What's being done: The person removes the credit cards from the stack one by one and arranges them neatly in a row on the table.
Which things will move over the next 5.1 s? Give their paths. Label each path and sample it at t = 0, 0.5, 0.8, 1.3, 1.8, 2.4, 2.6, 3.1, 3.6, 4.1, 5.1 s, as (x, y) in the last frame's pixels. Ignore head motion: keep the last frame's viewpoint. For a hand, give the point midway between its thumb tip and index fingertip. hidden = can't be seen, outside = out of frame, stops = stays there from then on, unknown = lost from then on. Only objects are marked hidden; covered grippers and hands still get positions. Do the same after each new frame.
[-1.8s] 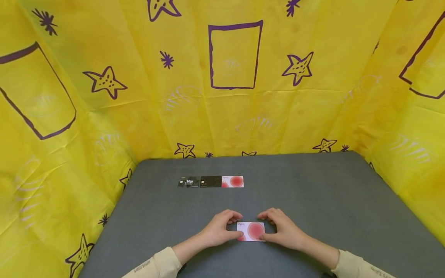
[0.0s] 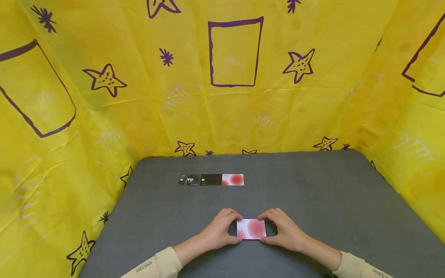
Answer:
red and white card: (251, 229) (252, 225) (252, 222) (253, 215) (253, 207) (255, 197) (255, 195) (256, 189) (257, 184) (256, 180) (255, 179)
left hand: (239, 232) (240, 228) (241, 225) (241, 218) (242, 209) (244, 199) (245, 197) (247, 191) (247, 186) (247, 182) (246, 181)
right hand: (257, 233) (257, 229) (258, 226) (258, 219) (259, 211) (260, 201) (260, 199) (262, 192) (262, 187) (260, 182) (260, 182)

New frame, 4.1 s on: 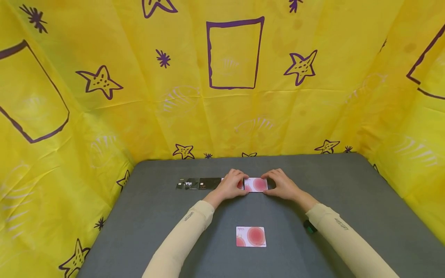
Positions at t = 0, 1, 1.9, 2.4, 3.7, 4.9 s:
left hand: (247, 186) (246, 186) (246, 186) (245, 184) (241, 203) (240, 235)
right hand: (261, 186) (260, 186) (260, 186) (261, 185) (263, 202) (257, 230)

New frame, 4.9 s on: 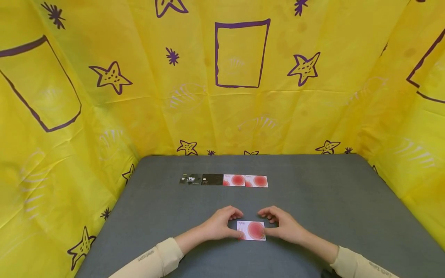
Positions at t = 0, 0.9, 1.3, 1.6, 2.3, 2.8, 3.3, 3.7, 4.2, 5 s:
red and white card: (251, 230) (251, 231) (251, 230) (251, 230) (251, 230) (252, 230) (254, 228) (257, 221) (262, 212) (270, 199)
left hand: (241, 228) (238, 234) (238, 234) (238, 234) (239, 233) (239, 233) (242, 229) (245, 224) (251, 214) (260, 200)
right hand: (258, 224) (256, 234) (256, 234) (256, 234) (256, 234) (257, 234) (259, 231) (262, 224) (267, 216) (276, 202)

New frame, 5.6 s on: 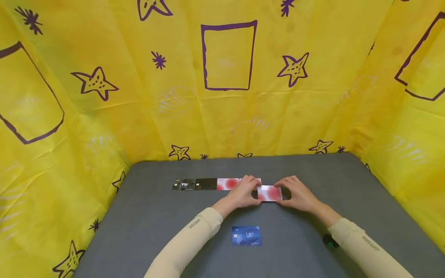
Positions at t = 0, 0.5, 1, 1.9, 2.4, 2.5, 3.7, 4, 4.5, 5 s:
red and white card: (270, 193) (274, 187) stops
left hand: (259, 195) (263, 189) (265, 186) (264, 187) (265, 186) (265, 186) (250, 195) (245, 203) (239, 223) (234, 235)
right hand: (275, 196) (279, 190) (279, 186) (278, 186) (278, 186) (278, 186) (270, 195) (263, 201) (256, 217) (252, 230)

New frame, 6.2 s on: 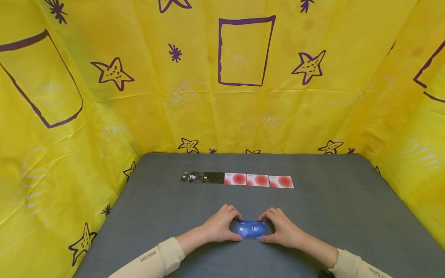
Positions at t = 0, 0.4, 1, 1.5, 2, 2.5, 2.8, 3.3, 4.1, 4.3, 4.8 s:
blue VIP card: (252, 229) (252, 230) (252, 229) (252, 229) (253, 229) (254, 228) (260, 223) (269, 213) (281, 197) (285, 194) (292, 190)
left hand: (240, 233) (240, 233) (241, 233) (242, 233) (242, 233) (243, 231) (250, 226) (259, 214) (272, 197) (276, 194) (284, 191)
right hand: (256, 234) (256, 234) (257, 232) (257, 233) (257, 235) (258, 233) (264, 227) (274, 216) (286, 199) (290, 196) (299, 192)

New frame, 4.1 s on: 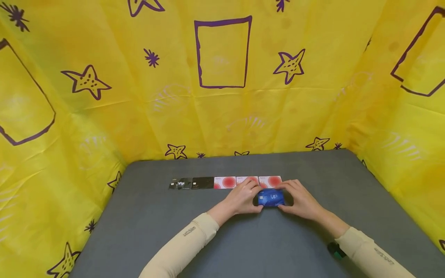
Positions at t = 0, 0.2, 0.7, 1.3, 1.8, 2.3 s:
blue VIP card: (271, 198) (275, 194) (282, 190) (292, 183) stops
left hand: (262, 199) (265, 195) (274, 191) (283, 185) (286, 182) (286, 183)
right hand: (276, 200) (279, 196) (288, 192) (297, 185) (300, 182) (300, 182)

